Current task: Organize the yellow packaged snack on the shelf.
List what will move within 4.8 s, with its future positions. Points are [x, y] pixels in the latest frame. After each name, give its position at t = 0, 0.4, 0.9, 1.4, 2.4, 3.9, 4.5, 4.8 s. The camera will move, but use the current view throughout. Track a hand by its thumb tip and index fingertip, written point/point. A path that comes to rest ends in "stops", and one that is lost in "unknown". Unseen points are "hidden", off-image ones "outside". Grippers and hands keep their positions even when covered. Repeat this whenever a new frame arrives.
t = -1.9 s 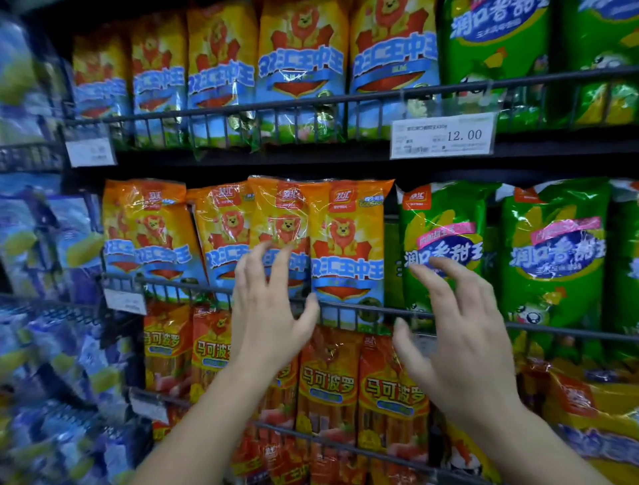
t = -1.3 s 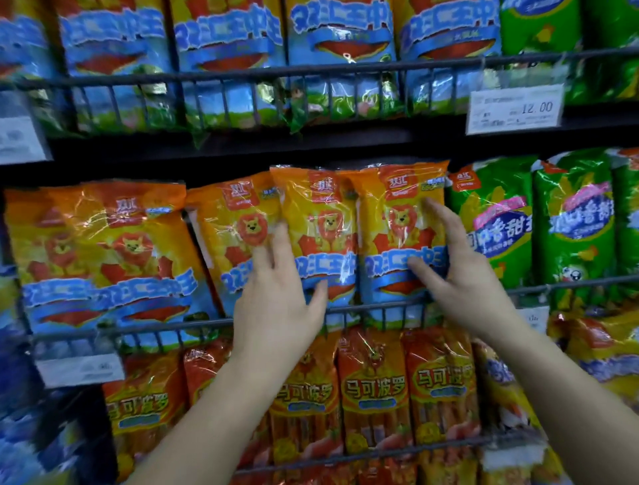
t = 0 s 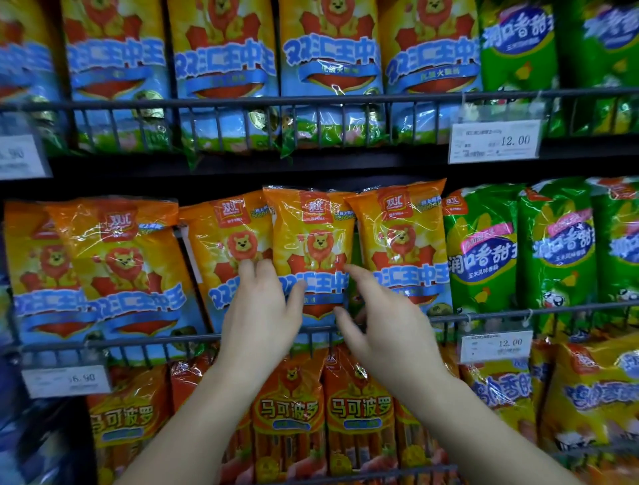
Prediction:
orange and blue lion sausage bag: [313, 262] [311, 260] [324, 264] stops
orange and blue lion sausage bag: [230, 265] [230, 265] [230, 265] [230, 265] [245, 272] [246, 274] [233, 274] [233, 274]
left hand: [302, 274]/[279, 275] [300, 267]/[282, 276] [318, 272]/[288, 254] [298, 287]/[271, 253] [233, 286]/[200, 238] [221, 276]/[205, 243] [112, 294]/[73, 265] [104, 287]/[70, 251]
right hand: [333, 307]/[342, 259] [326, 291]/[340, 235] [336, 302]/[346, 248] [348, 302]/[347, 284] [329, 292]/[357, 240] [289, 298]/[295, 232] [187, 297]/[195, 246] [140, 265]/[156, 198]

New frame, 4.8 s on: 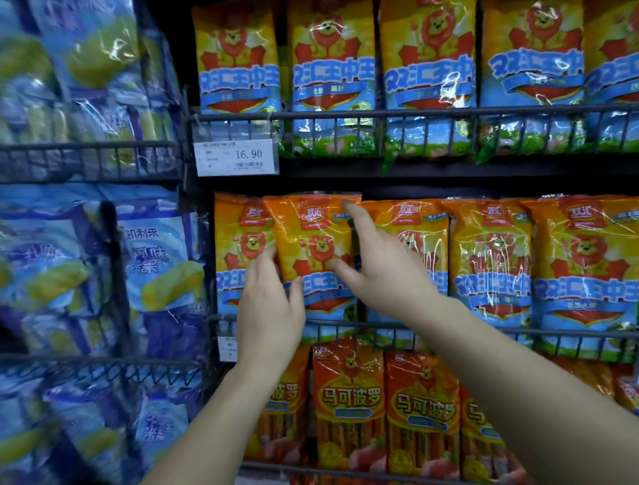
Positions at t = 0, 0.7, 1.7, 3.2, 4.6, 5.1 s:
orange and blue lion sausage bag: [318, 266] [330, 256] [326, 261] stops
left hand: [298, 271]/[270, 238] [295, 248]/[291, 226] [354, 270]/[338, 217] [366, 283]/[340, 225] [339, 381]/[324, 346] [332, 433]/[310, 406]
right hand: [330, 254]/[346, 196] [336, 223]/[346, 188] [336, 236]/[348, 175] [410, 313]/[406, 274] [406, 335]/[411, 290] [372, 460]/[379, 411]

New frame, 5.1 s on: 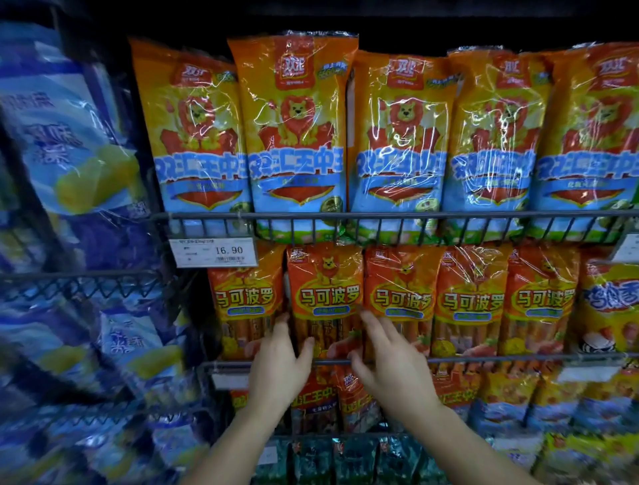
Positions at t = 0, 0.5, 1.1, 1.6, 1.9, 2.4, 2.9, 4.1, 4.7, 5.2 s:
left hand: [311, 330]/[287, 308] [299, 327]/[284, 308] [300, 341]/[285, 322] [333, 350]/[308, 300] [334, 345]/[310, 296] [333, 348]/[308, 298] [333, 360]/[307, 311] [538, 359]/[512, 320] outside/[597, 285] [603, 322]/[583, 275]
right hand: [351, 349]/[358, 307] [344, 348]/[352, 301] [341, 351]/[348, 302] [334, 354]/[340, 305] [337, 347]/[344, 302] [334, 354]/[339, 303] [346, 365]/[346, 319] [579, 355]/[580, 321] [630, 338]/outside outside

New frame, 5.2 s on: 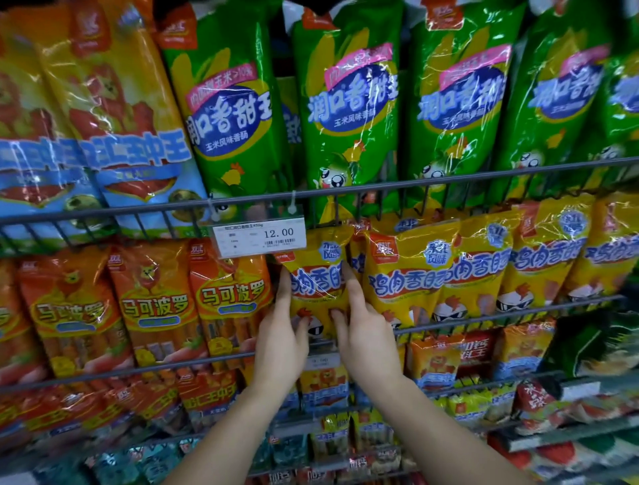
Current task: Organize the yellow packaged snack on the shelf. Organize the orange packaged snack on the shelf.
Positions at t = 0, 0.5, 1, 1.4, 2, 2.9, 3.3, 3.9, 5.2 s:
small orange and blue sausage pack: [435, 362] [435, 362] [435, 362] [435, 362] [435, 362] [432, 362] [432, 362] [461, 357] [469, 357]
left hand: [307, 312]/[280, 265] [304, 317]/[281, 268] [304, 321]/[282, 283] [305, 340]/[282, 300] [382, 381]/[372, 345] [438, 387]/[401, 367] [439, 385]/[405, 367] [465, 377]/[434, 360] [389, 383]/[364, 376]
right hand: [333, 306]/[350, 260] [334, 306]/[354, 261] [336, 307]/[353, 272] [344, 329]/[366, 293] [424, 383]/[441, 350] [455, 378]/[459, 368] [451, 370]/[455, 379] [481, 362]/[489, 376] [428, 381]/[427, 371]

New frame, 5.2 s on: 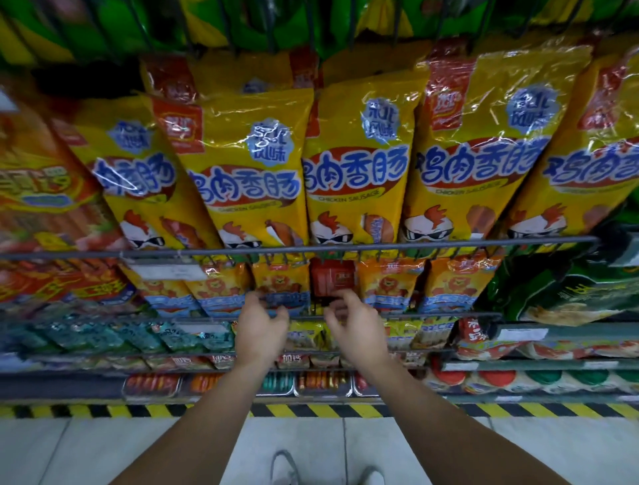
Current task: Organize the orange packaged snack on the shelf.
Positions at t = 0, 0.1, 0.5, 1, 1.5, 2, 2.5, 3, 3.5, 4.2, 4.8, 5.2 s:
small orange and blue sausage pack: [283, 286] [282, 288] [284, 288] [300, 287] [316, 286] [314, 286] [312, 285] [317, 288] stops
small orange and blue sausage pack: [222, 290] [222, 290] [222, 290] [222, 290] [222, 290] [222, 290] [222, 290] [224, 290] [227, 290] [223, 287] [234, 288] [245, 288]
left hand: [282, 302]/[262, 291] [278, 303]/[253, 290] [273, 301]/[266, 291] [286, 292]/[280, 277] [295, 297]/[288, 282] [295, 286]/[293, 291] [283, 300]/[271, 293] [216, 300]/[198, 295] [208, 299]/[198, 293] [210, 292]/[207, 296] [220, 298]/[216, 287] [231, 299]/[226, 293]
right hand: [326, 306]/[333, 296] [310, 301]/[322, 298] [305, 293]/[310, 310] [321, 291]/[319, 303] [334, 294]/[334, 302] [331, 294]/[332, 300] [328, 306]/[337, 302] [261, 304]/[273, 287] [243, 299]/[255, 299] [252, 292]/[250, 303] [258, 296]/[262, 302] [272, 295]/[277, 292]

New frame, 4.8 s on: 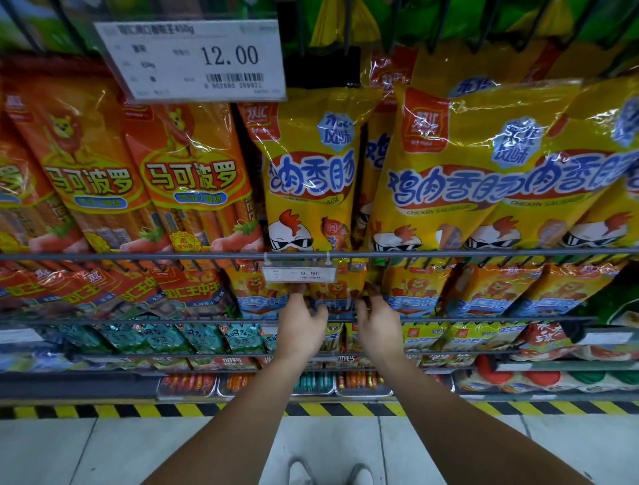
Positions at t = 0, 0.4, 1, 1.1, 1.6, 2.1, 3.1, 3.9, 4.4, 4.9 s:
small orange and blue sausage pack: [258, 291] [258, 291] [258, 289] [260, 290] [260, 291] [267, 291] [275, 293] stops
left hand: [324, 301]/[314, 289] [334, 302]/[324, 295] [283, 309]/[277, 305] [270, 308]/[261, 302] [253, 303]/[234, 286] [249, 290]/[241, 284] [259, 290]/[248, 284] [210, 306]/[208, 308] [143, 303]/[124, 301] [141, 298]/[129, 299]
right hand: [359, 298]/[358, 304] [370, 298]/[368, 294] [357, 307]/[361, 303] [341, 312]/[346, 304] [281, 302]/[288, 318] [287, 296]/[289, 303] [300, 296]/[304, 292] [294, 311]/[301, 306] [210, 315]/[236, 295] [190, 300]/[223, 284]

